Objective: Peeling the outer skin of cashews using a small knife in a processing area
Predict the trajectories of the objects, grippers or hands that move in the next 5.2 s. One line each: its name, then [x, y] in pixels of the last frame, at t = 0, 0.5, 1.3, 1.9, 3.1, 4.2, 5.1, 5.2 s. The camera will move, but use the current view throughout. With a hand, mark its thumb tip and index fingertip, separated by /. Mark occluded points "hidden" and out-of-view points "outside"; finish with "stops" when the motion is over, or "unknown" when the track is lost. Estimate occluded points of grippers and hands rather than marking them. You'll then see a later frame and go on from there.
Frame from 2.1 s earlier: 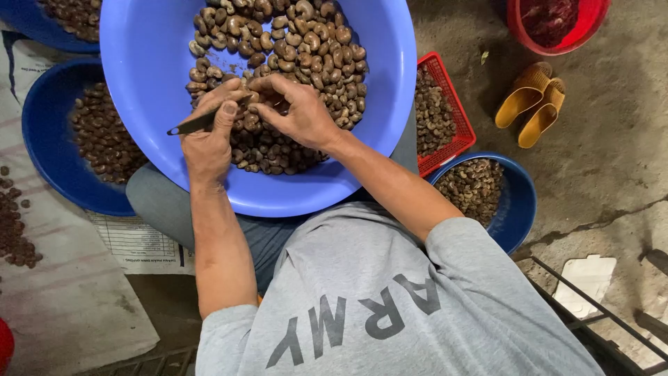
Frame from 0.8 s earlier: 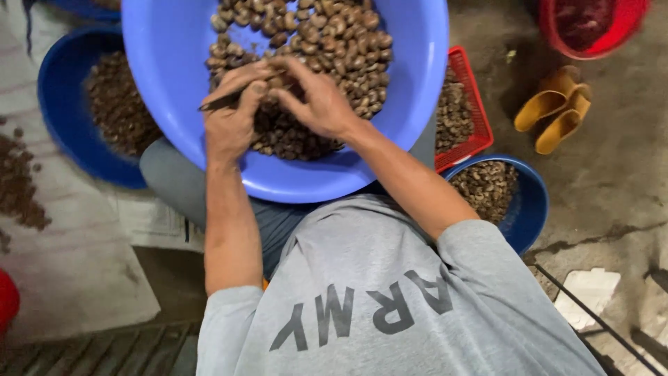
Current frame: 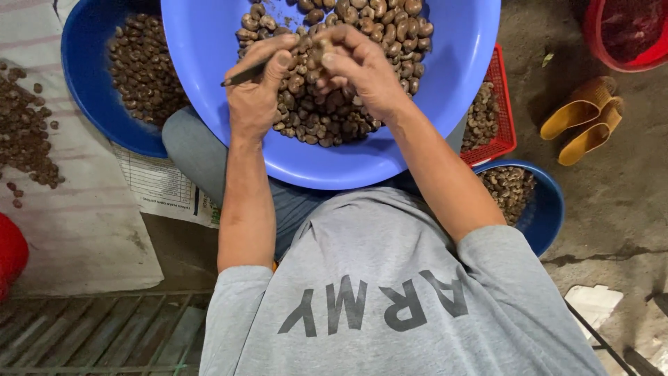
brown cashew nut: hidden hidden hidden hidden [303, 60] [299, 53] [303, 44] [304, 46]
right hand: [325, 59]/[316, 37] [524, 107]/[521, 107] [505, 138]/[514, 130] [374, 19]/[379, 3] [302, 70]/[297, 47] [303, 69]/[298, 40] [310, 60]/[303, 37] [312, 61]/[302, 38]

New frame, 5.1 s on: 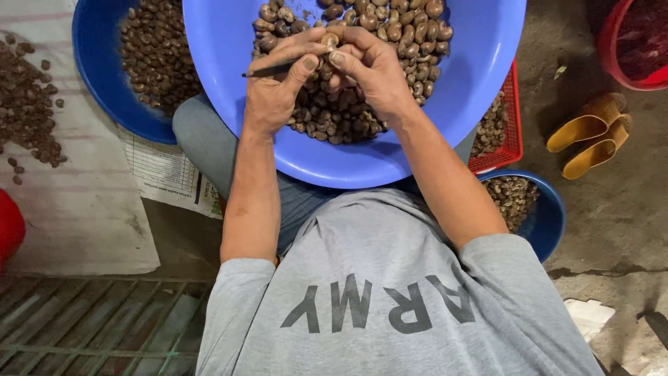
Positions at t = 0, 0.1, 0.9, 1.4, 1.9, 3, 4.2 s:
brown cashew nut: [330, 42] [331, 43] [333, 52] [332, 59] [328, 58] [329, 53] [339, 49]
left hand: [317, 63]/[322, 51] [315, 61]/[322, 51] [310, 52]/[319, 43] [324, 58]/[327, 50] [309, 51]/[319, 46] [312, 51]/[320, 40] [322, 60]/[325, 46]

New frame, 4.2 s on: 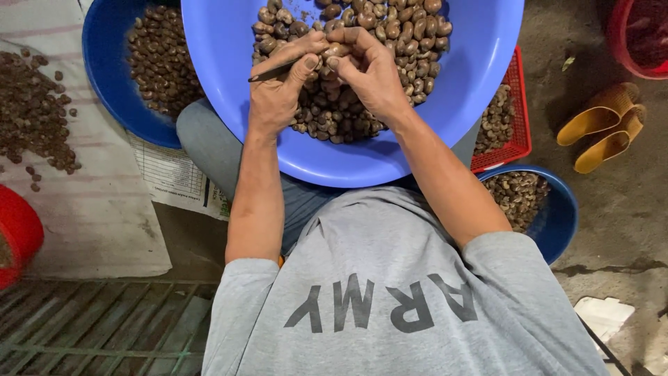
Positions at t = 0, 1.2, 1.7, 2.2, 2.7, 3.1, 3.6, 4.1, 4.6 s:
brown cashew nut: hidden hidden hidden hidden [338, 40] [329, 47] stops
left hand: [317, 63]/[320, 49] [300, 55]/[303, 42] [307, 54]/[307, 40] [310, 55]/[309, 41] [313, 58]/[316, 42] [313, 51]/[322, 38] [312, 60]/[318, 49] [310, 60]/[315, 48] [320, 65]/[325, 52]
right hand: [333, 62]/[329, 38] [526, 169]/[554, 167] [385, 21]/outside [359, 36]/[369, 4] [349, 32]/[332, 32] [338, 45]/[321, 29] [333, 61]/[326, 32] [326, 73]/[328, 37] [324, 70]/[328, 37]

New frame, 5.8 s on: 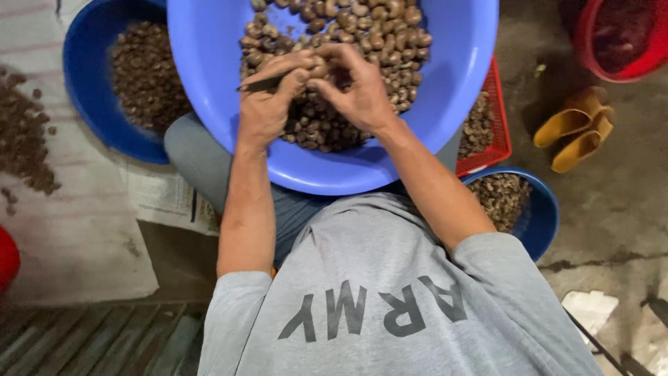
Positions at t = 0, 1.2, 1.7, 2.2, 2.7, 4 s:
brown cashew nut: [318, 67] [318, 65] [320, 71] [319, 71] [323, 68] [318, 52]
right hand: [312, 85]/[318, 53] [316, 79]/[316, 53] [318, 82]/[315, 57] [317, 81]/[314, 55] [322, 78]/[313, 54] [327, 70]/[316, 44]

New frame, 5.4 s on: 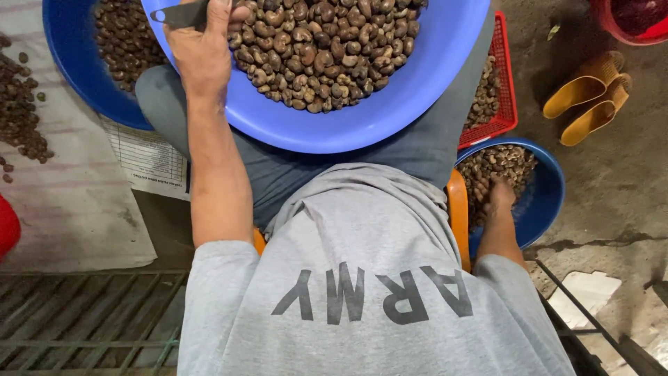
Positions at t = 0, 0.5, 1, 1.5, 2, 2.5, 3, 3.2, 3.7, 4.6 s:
small dark knife: [186, 15] outside [221, 4] outside [225, 16] [213, 17] [219, 17] [209, 13] [208, 12] [222, 13]
left hand: outside outside outside outside outside outside [267, 12]/outside [258, 1]/outside [257, 1]/outside [265, 9]/outside
right hand: [496, 176]/[493, 173] [518, 154]/[523, 150] [354, 28]/outside [321, 36]/[315, 16] outside [291, 10]/outside [290, 11]/outside [288, 12]/outside [287, 16]/outside [288, 20]/outside

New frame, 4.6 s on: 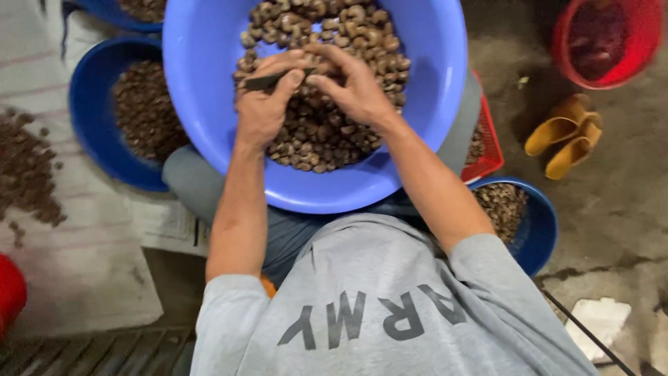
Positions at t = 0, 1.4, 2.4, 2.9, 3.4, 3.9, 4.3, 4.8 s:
brown cashew nut: [311, 65] [315, 60] [314, 66] [317, 56] [316, 57] [378, 54] hidden hidden
left hand: [300, 77]/[306, 66] [295, 71]/[298, 56] [302, 75]/[307, 64] [313, 84]/[315, 69] [307, 82]/[311, 67] [285, 64]/[282, 50] [282, 73]/[295, 93] [284, 78]/[293, 93]
right hand: [314, 83]/[307, 51] [322, 78]/[310, 43] [313, 84]/[313, 47] [322, 74]/[312, 45] [324, 73]/[315, 48] [374, 52]/[369, 36] [508, 129]/[517, 117] [491, 201]/[497, 199]

